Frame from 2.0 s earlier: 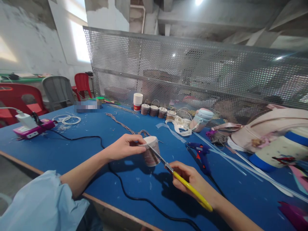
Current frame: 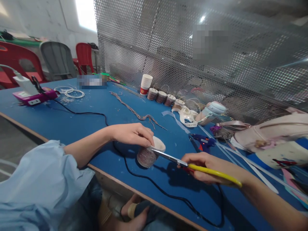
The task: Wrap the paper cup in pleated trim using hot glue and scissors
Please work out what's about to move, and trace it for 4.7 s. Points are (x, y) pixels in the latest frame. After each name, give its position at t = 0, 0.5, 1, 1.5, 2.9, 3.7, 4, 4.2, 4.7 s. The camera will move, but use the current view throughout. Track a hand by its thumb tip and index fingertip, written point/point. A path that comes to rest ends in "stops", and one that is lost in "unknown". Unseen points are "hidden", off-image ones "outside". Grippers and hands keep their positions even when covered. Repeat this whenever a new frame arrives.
trim-wrapped paper cup: (150, 153) (147, 153) (147, 153) (147, 154) (160, 135) (154, 143) (153, 146) (151, 148) (151, 134)
yellow-handled scissors: (192, 166) (192, 163) (193, 164) (194, 163) (182, 164) (187, 162) (185, 163) (186, 163) (190, 165)
left hand: (152, 146)/(153, 153) (152, 147)/(153, 155) (151, 147)/(152, 157) (151, 148)/(152, 156) (155, 129)/(154, 133) (152, 132)/(154, 137) (153, 135)/(154, 141) (152, 137)/(153, 142) (152, 127)/(149, 135)
right hand: (190, 176)/(182, 172) (191, 173)/(184, 172) (192, 175)/(186, 171) (191, 176)/(189, 171) (177, 168)/(170, 161) (187, 169)/(174, 162) (185, 170)/(173, 164) (186, 171)/(174, 165) (185, 172)/(177, 158)

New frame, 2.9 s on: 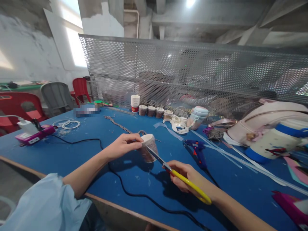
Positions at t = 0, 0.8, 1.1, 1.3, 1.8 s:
trim-wrapped paper cup: (149, 149) (145, 157) (143, 161) (142, 163) (141, 149)
yellow-handled scissors: (175, 173) (177, 170) (176, 171) (177, 171) (183, 173)
left hand: (142, 144)/(143, 147) (141, 147)/(144, 151) (141, 150)/(144, 155) (141, 152)/(144, 156) (141, 143)/(139, 150)
right hand: (169, 178)/(164, 173) (176, 177)/(168, 173) (175, 178)/(168, 176) (175, 179)/(169, 176) (178, 181)/(171, 169)

